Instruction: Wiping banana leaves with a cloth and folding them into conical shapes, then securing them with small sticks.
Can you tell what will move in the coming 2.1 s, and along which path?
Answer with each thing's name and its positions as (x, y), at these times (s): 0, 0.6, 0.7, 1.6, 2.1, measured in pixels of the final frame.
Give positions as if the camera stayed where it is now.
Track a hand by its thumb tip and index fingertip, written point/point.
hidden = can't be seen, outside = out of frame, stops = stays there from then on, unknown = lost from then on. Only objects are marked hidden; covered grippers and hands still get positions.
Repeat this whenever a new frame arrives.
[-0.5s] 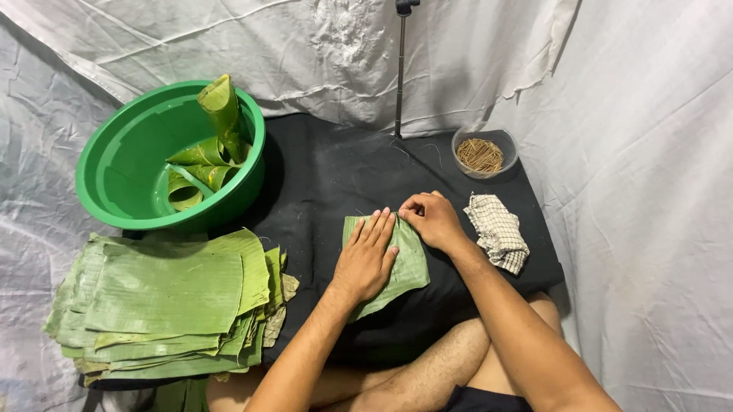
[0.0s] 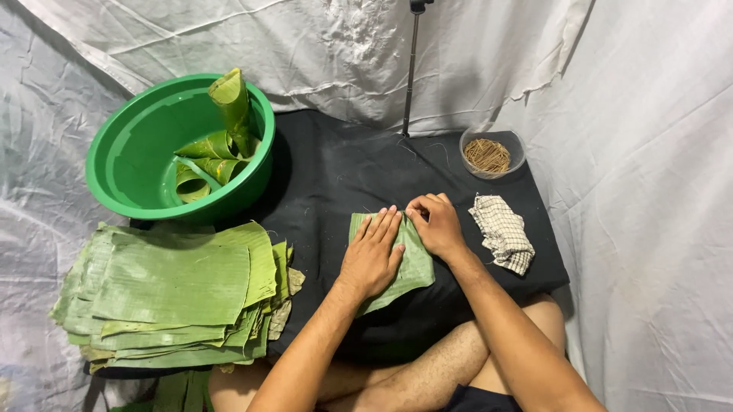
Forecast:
narrow banana leaf strip: (419, 251) (420, 247) (420, 249) (468, 231) (433, 210)
right hand: (408, 215)/(408, 215) (411, 214)/(412, 210) (416, 215)/(418, 214) (493, 195)/(493, 192) (469, 193)/(467, 191)

